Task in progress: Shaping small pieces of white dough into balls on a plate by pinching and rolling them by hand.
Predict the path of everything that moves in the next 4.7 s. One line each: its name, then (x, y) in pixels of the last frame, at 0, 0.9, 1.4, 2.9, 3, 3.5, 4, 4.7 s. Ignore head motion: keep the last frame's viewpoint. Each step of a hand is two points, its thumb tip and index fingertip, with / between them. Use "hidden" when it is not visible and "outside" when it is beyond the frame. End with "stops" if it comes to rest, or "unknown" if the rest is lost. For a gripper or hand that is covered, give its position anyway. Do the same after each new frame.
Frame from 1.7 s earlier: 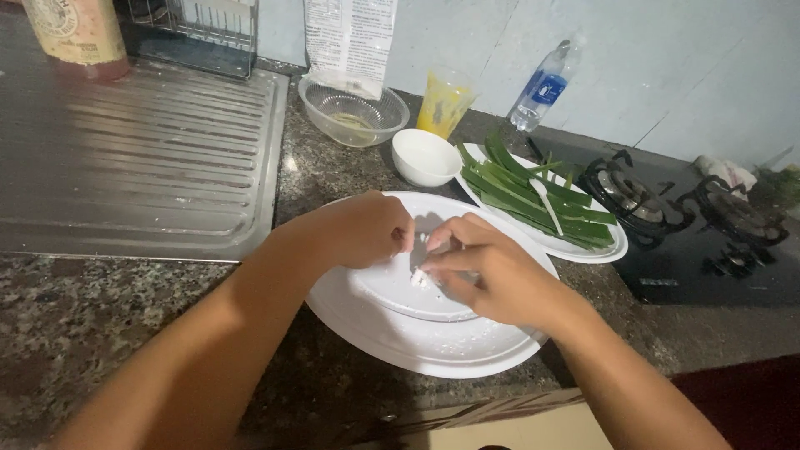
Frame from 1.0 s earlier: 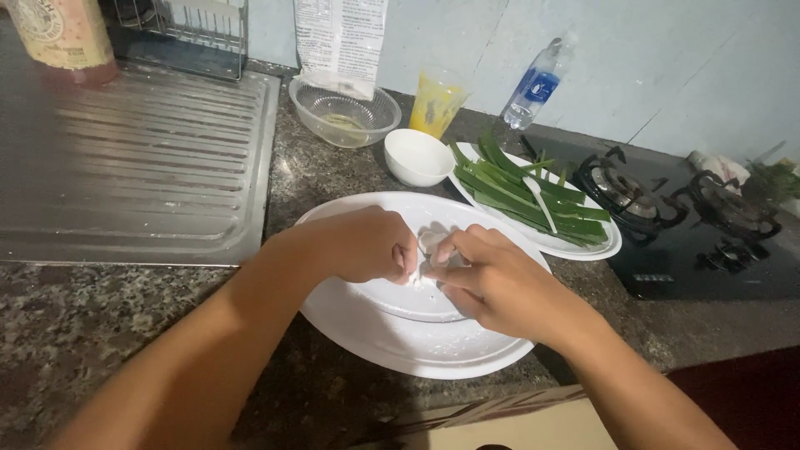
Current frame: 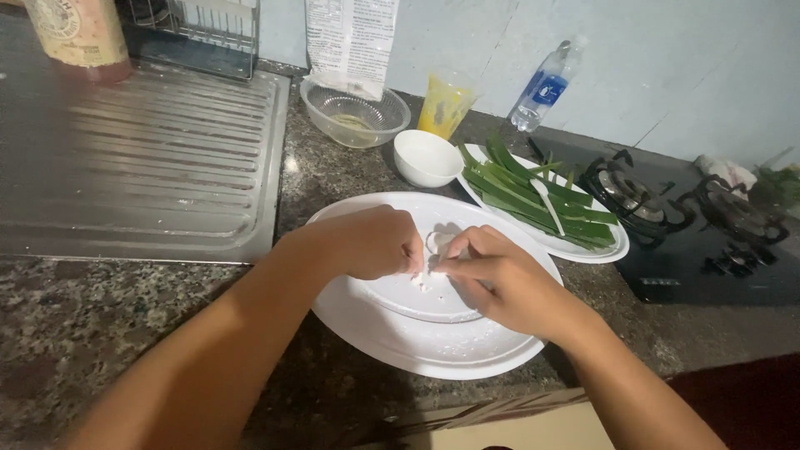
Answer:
small piece of white dough: (420, 280) (418, 282) (410, 282) (408, 280) (410, 278) (452, 197) hidden hidden
left hand: (409, 269)/(408, 280) (401, 260)/(404, 266) (400, 243)/(403, 253) (397, 250)/(403, 258) (396, 247)/(403, 258) (457, 207)/(457, 188) (450, 220)/(473, 181) (449, 210)/(465, 187)
right hand: (453, 278)/(433, 270) (431, 292)/(420, 285) (418, 281)/(404, 275) (414, 283)/(406, 279) (417, 284)/(408, 279) (461, 198)/(443, 207) (470, 199)/(448, 211) (479, 207)/(454, 210)

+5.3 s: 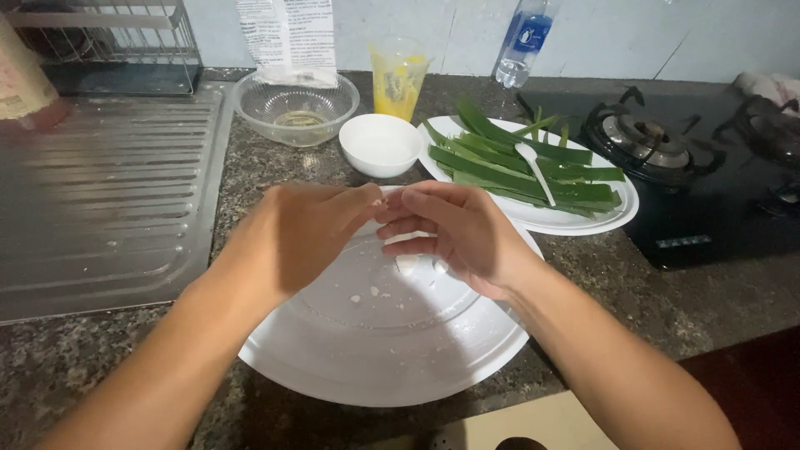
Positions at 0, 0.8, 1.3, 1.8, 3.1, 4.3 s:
small piece of white dough: (380, 201) hidden hidden hidden (392, 195) (383, 180)
left hand: (368, 199)/(318, 238) (391, 227)/(414, 208) (391, 236)/(410, 233) (391, 233)/(420, 177) (385, 189)/(406, 191) (365, 175)/(385, 163)
right hand: (404, 195)/(381, 211) (402, 212)/(362, 224) (402, 220)/(372, 231) (401, 221)/(378, 224) (402, 203)/(385, 183) (423, 197)/(420, 176)

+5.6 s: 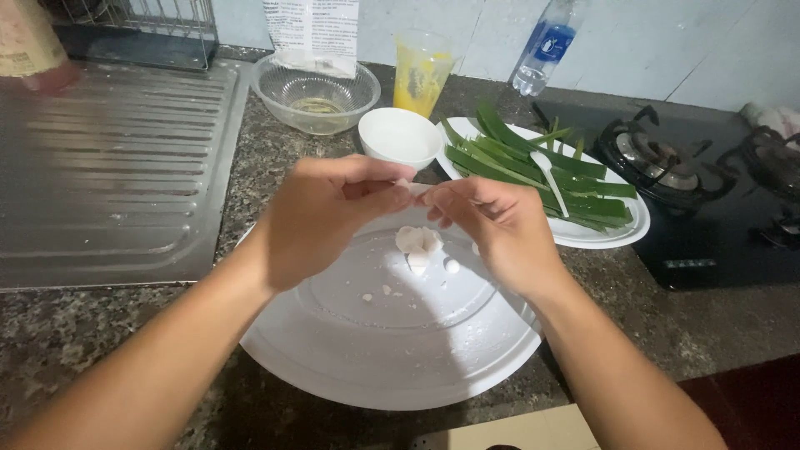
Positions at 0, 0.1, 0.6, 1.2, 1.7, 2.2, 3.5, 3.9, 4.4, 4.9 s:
small piece of white dough: (410, 186) (412, 186) (427, 198) hidden hidden hidden hidden hidden hidden hidden
left hand: (406, 194)/(413, 177) (402, 193)/(412, 171) (421, 207)/(438, 177) (420, 218)/(446, 195) (401, 217)/(427, 194) (390, 176)/(399, 139) (391, 245)/(385, 258) (386, 246)/(374, 258) stops
right hand: (439, 196)/(421, 203) (438, 197)/(422, 202) (436, 215)/(443, 240) (435, 210)/(415, 230) (486, 155)/(441, 245) (454, 189)/(404, 190) (408, 322)/(386, 316) (394, 311)/(393, 310) (393, 287)/(384, 287) (430, 285)/(380, 311)

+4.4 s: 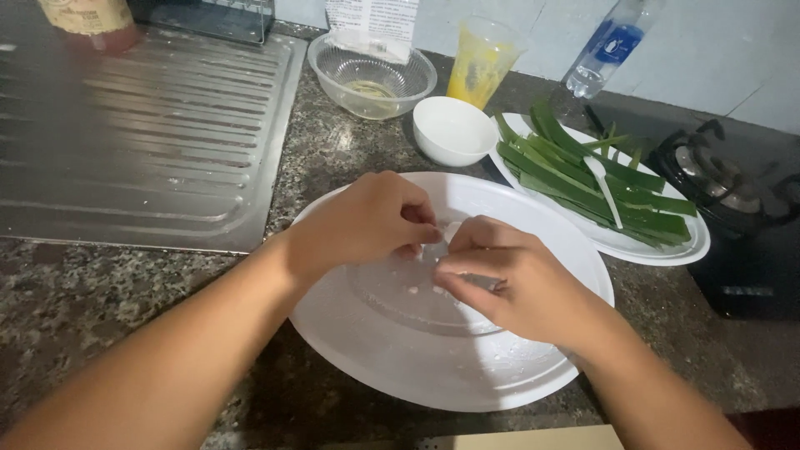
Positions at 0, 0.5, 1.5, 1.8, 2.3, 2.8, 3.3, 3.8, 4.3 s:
right hand: (443, 282)/(432, 281) (481, 284)/(427, 305) (492, 295)/(446, 312) (454, 306)/(491, 295) (494, 308)/(481, 308) (439, 308)/(462, 326) (422, 327)/(464, 326) (448, 319)/(459, 319) (464, 325)/(467, 326)

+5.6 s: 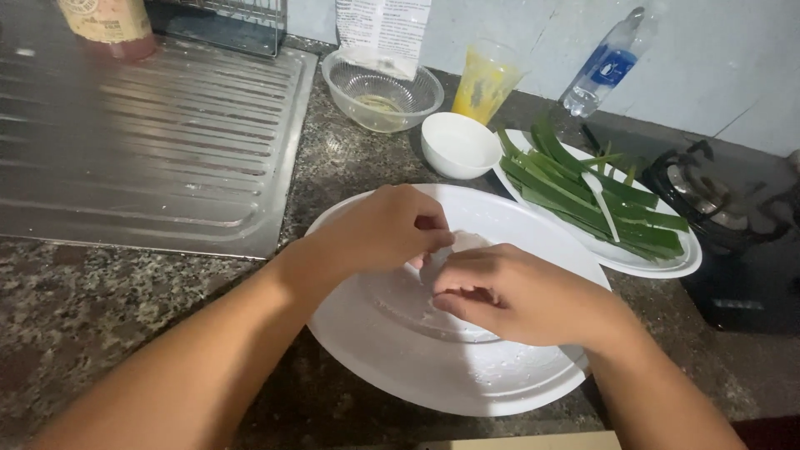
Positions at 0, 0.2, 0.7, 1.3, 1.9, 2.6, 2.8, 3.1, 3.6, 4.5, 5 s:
left hand: (446, 237)/(445, 249) (449, 235)/(443, 248) (450, 235)/(448, 249) (452, 236)/(448, 248) (477, 208)/(477, 241) (481, 227)/(478, 237) (482, 215)/(482, 222) (487, 197)/(497, 194) (491, 188)/(508, 192) (487, 199)/(506, 194) (455, 227)/(445, 252)
right hand: (445, 290)/(442, 310) (446, 303)/(430, 312) (431, 314)/(419, 316) (436, 309)/(437, 312) (476, 248)/(472, 249) (471, 242)/(464, 247) (488, 223)/(477, 224) (509, 196)/(490, 189) (488, 191)/(484, 178) (488, 204)/(480, 194) (469, 299)/(481, 313)

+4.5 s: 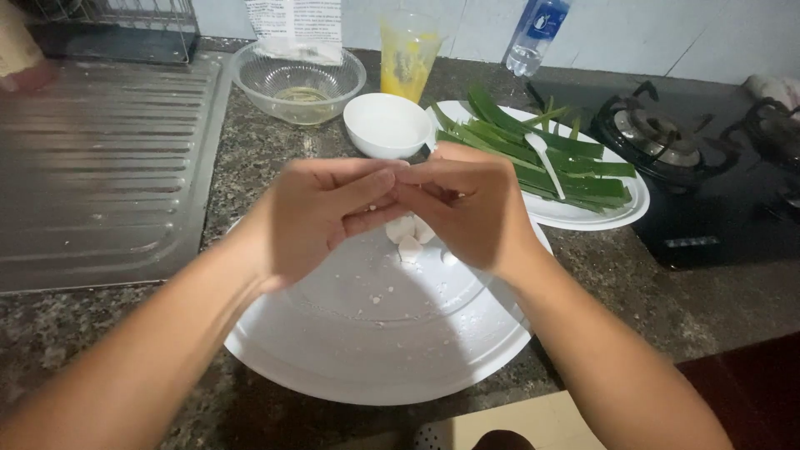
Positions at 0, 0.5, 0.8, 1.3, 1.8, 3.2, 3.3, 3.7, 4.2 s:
small piece of white dough: hidden hidden hidden hidden hidden (377, 215) (379, 217) (388, 226) (387, 229)
left hand: (387, 180)/(414, 171) (374, 212)/(368, 240) (374, 229)/(378, 243) (376, 208)/(360, 240) (375, 207)/(346, 237) (376, 200)/(397, 212) (377, 205)/(403, 212) (385, 224)/(406, 215) (389, 231)/(411, 231)
right hand: (393, 184)/(382, 175) (396, 284)/(410, 296) (398, 290)/(420, 309) (381, 298)/(361, 293) (362, 313)/(360, 311) (398, 223)/(390, 226) (395, 225)/(387, 224) (397, 223)/(395, 224) (392, 232)/(404, 230)

